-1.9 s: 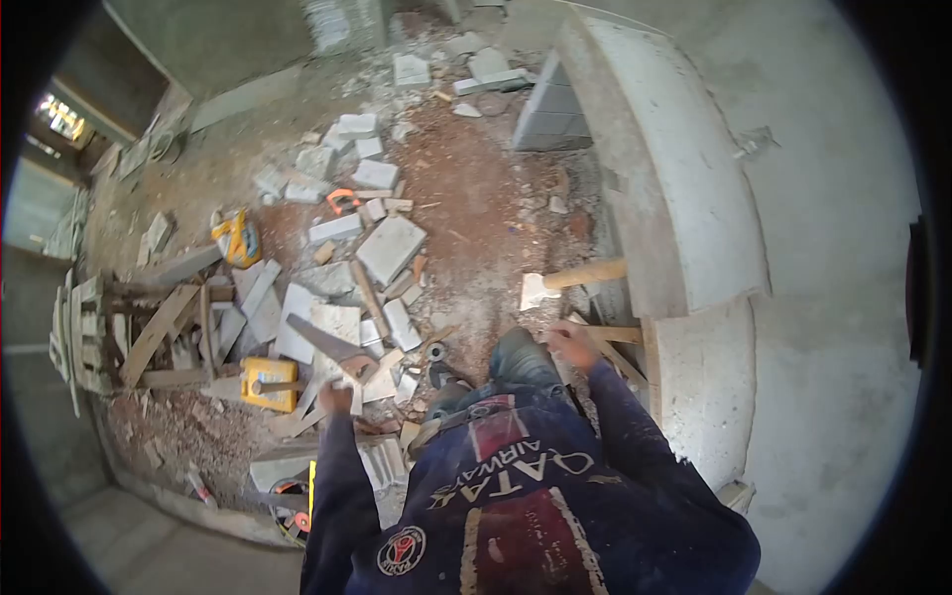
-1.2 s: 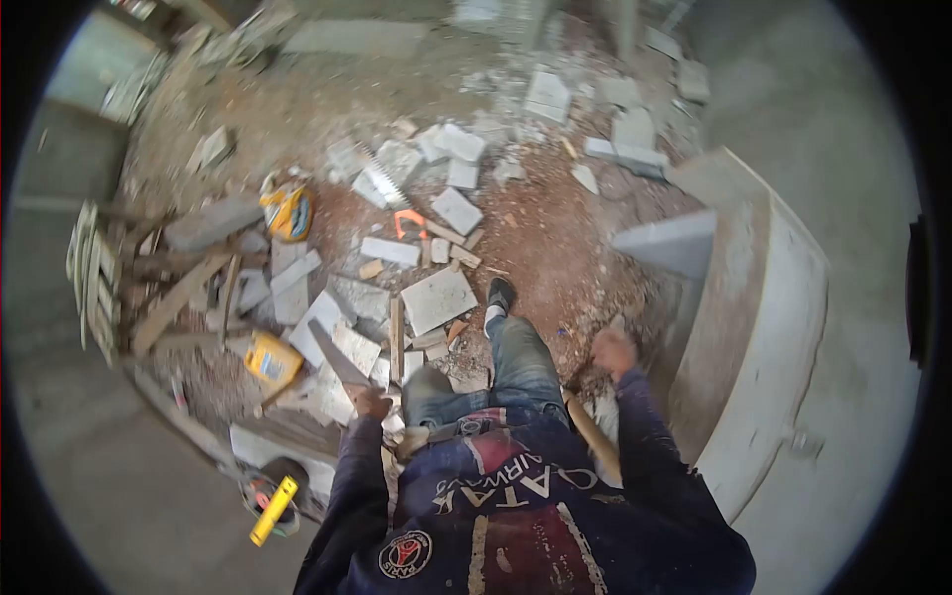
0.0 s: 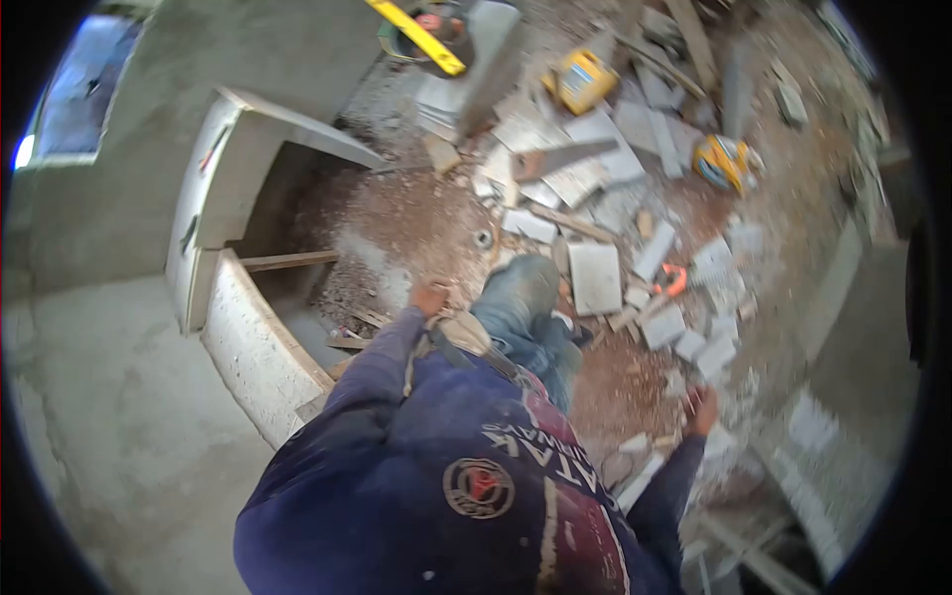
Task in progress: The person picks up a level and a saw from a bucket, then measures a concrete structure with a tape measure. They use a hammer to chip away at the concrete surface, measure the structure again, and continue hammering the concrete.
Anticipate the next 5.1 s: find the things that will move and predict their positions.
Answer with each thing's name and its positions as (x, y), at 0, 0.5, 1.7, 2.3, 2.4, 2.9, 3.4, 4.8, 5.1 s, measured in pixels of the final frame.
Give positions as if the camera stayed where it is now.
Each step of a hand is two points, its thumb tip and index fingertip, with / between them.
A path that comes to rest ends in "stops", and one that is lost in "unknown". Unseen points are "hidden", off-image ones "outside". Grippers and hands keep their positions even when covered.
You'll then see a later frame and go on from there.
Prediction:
teal tape measure with yellow blade: hidden hidden (446, 51) (446, 51) (446, 51) (446, 51) (446, 51) (261, 277) (202, 284)
dark hand saw with wooden handle: hidden (452, 19) (452, 19) (452, 19) (452, 19) (422, 19) (455, 34) hidden hidden
left hand: (448, 291)/(451, 286) (414, 225)/(419, 214) (337, 130)/(341, 129) (359, 110)/(365, 109) (357, 114)/(362, 114) (360, 113)/(365, 112) (353, 118)/(357, 120) (255, 290)/(261, 290) (273, 392)/(276, 389)
right hand: (708, 388)/(702, 385) (549, 398)/(554, 397) (421, 59)/(433, 47) (463, 77)/(468, 76) (460, 74)/(463, 72) (426, 41)/(431, 35) (461, 67)/(464, 67) (245, 290)/(247, 276) (210, 281)/(210, 281)

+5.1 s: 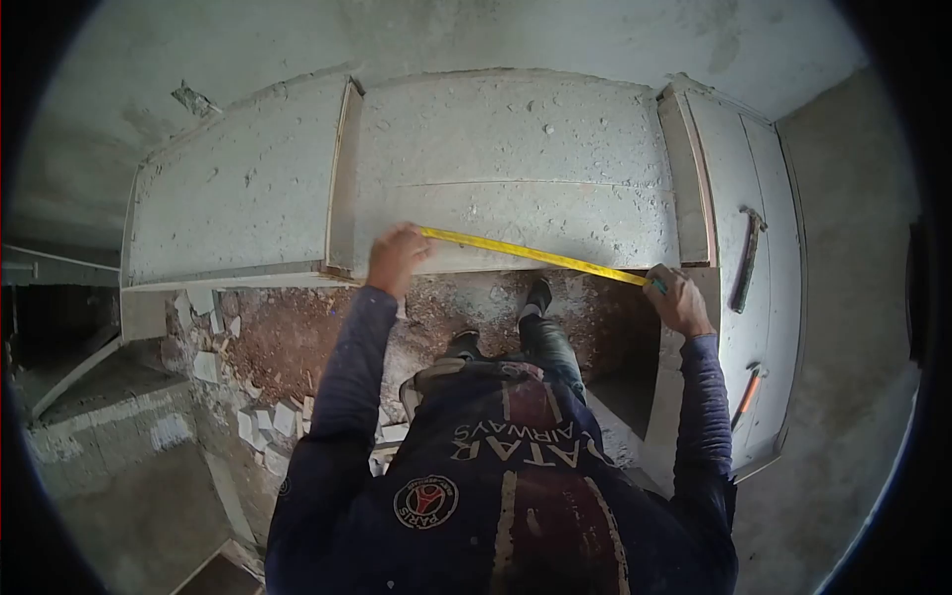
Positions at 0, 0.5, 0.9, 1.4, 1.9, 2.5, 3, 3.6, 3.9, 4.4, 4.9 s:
teal tape measure with yellow blade: (657, 284) (683, 229) (681, 232) (719, 241) (712, 249) (707, 251) (704, 249) stops
left hand: (412, 232)/(418, 232) (341, 253)/(336, 247) (345, 257)/(338, 253) (326, 260)/(328, 254) (318, 261)/(323, 256) (317, 262)/(321, 256) (316, 263)/(320, 258) (319, 263)/(321, 258) (318, 263)/(322, 257) (319, 264)/(322, 258) (326, 259)/(324, 254)
right hand: (648, 288)/(653, 279) (681, 232)/(680, 228) (683, 237)/(684, 234) (714, 241)/(713, 239) (712, 245)/(711, 242) (712, 246)/(711, 243) (708, 244)/(710, 242) stops

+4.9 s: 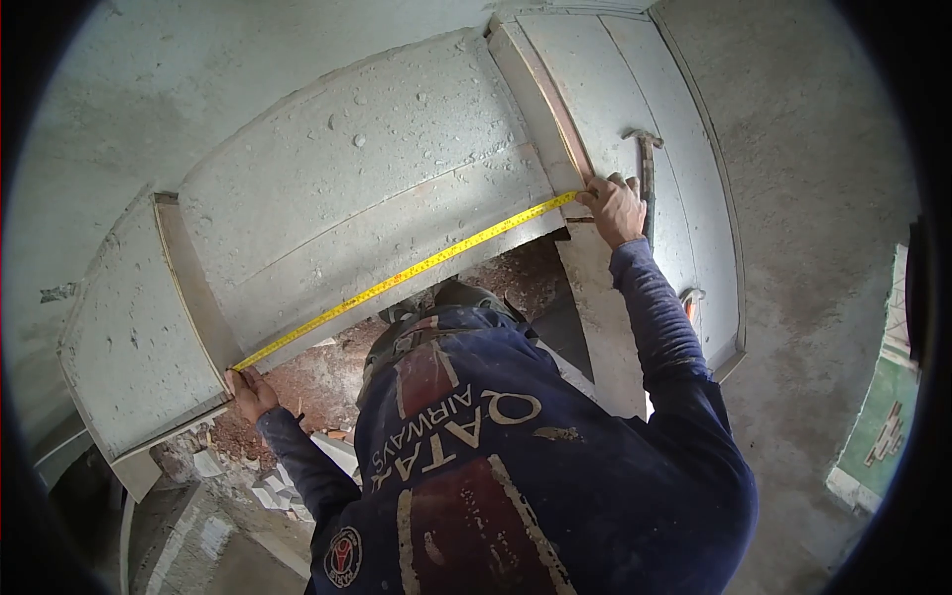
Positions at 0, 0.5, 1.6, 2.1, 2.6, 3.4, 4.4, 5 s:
teal tape measure with yellow blade: (586, 193) (584, 195) (555, 208) (560, 205) (564, 200) (582, 193) stops

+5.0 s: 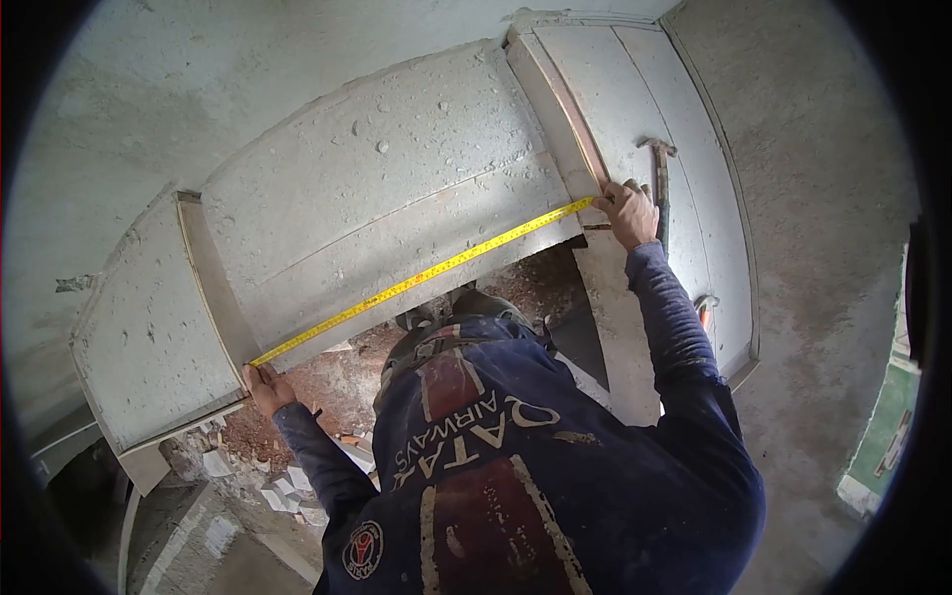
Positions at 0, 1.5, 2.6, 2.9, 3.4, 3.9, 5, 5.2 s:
teal tape measure with yellow blade: (601, 199) (508, 337) (205, 387) stops
claw hammer with black grip: (662, 189) (662, 189) (662, 189) (662, 189) (662, 186) (745, 123) (717, 129) (592, 49)
left hand: (243, 368)/(243, 362) (363, 282)/(359, 272) (337, 390)/(338, 391) (313, 297)/(307, 281) outside unknown
right hand: (597, 202)/(605, 197) (497, 316)/(513, 304) (336, 322)/(331, 298) (634, 222)/(651, 208) (657, 223)/(669, 214) (725, 95)/(718, 96) (687, 77)/(682, 82) (595, 59)/(593, 63)

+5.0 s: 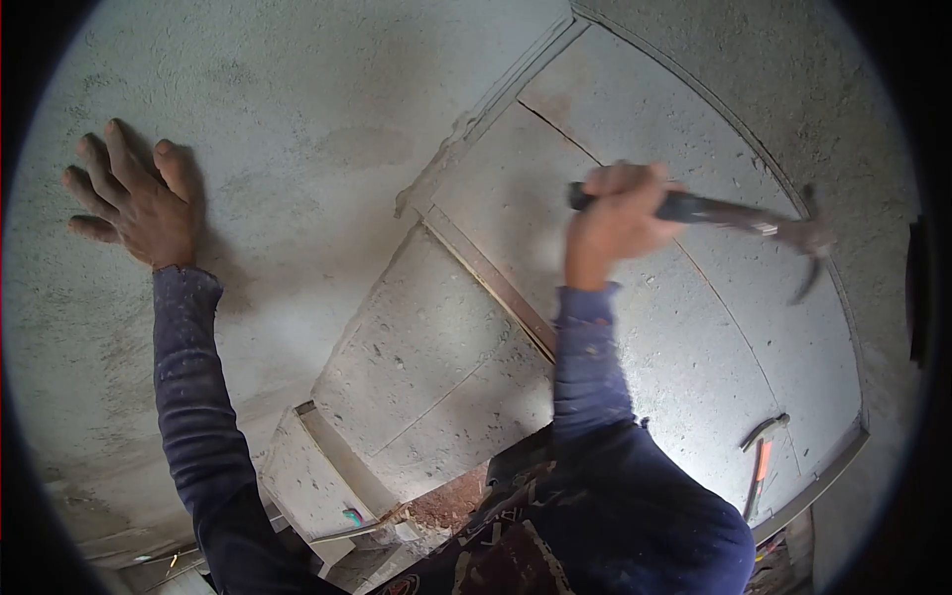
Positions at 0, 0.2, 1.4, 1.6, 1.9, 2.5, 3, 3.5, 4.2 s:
claw hammer with black grip: (717, 214) (485, 199) (682, 186) (464, 206) (702, 189) (636, 224) (601, 224) (608, 236) (441, 247)
right hand: (613, 164)/(615, 170) (484, 229)/(492, 225) (604, 197)/(605, 198) (481, 227)/(486, 231) (611, 179)/(615, 182) (569, 192)/(572, 198) (525, 211)/(528, 211) (537, 210)/(540, 214) (426, 280)/(432, 268)

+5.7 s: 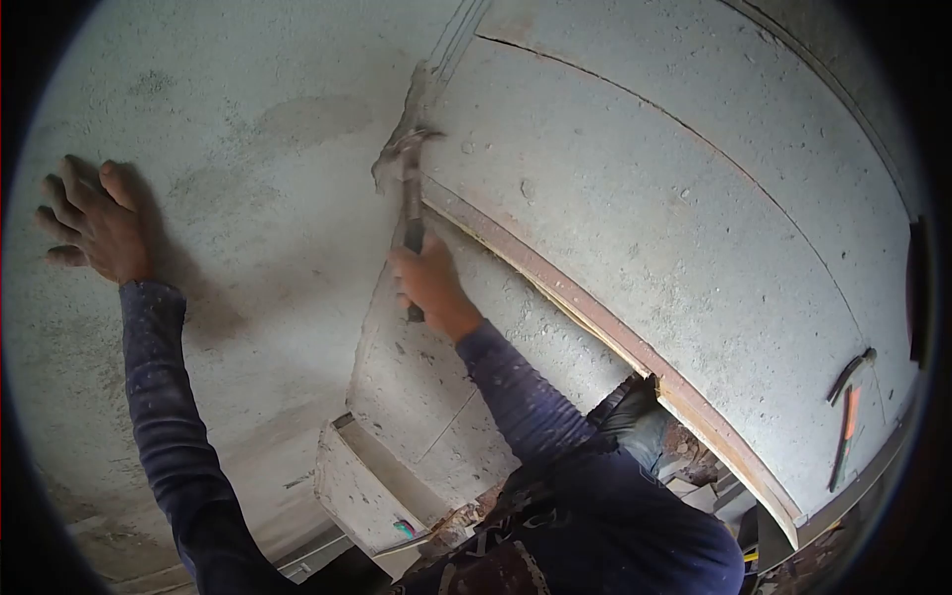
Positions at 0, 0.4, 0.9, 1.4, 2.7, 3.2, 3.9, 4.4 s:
claw hammer with black grip: (412, 211) (458, 193) (490, 198) (444, 202) (627, 102) (651, 101) (526, 153) (583, 152)
right hand: (393, 249)/(405, 239) (443, 211)/(455, 204) (445, 215)/(459, 209) (423, 233)/(435, 232) (519, 150)/(531, 149) (560, 134)/(570, 138) (464, 172)/(475, 177) (487, 147)/(501, 150)

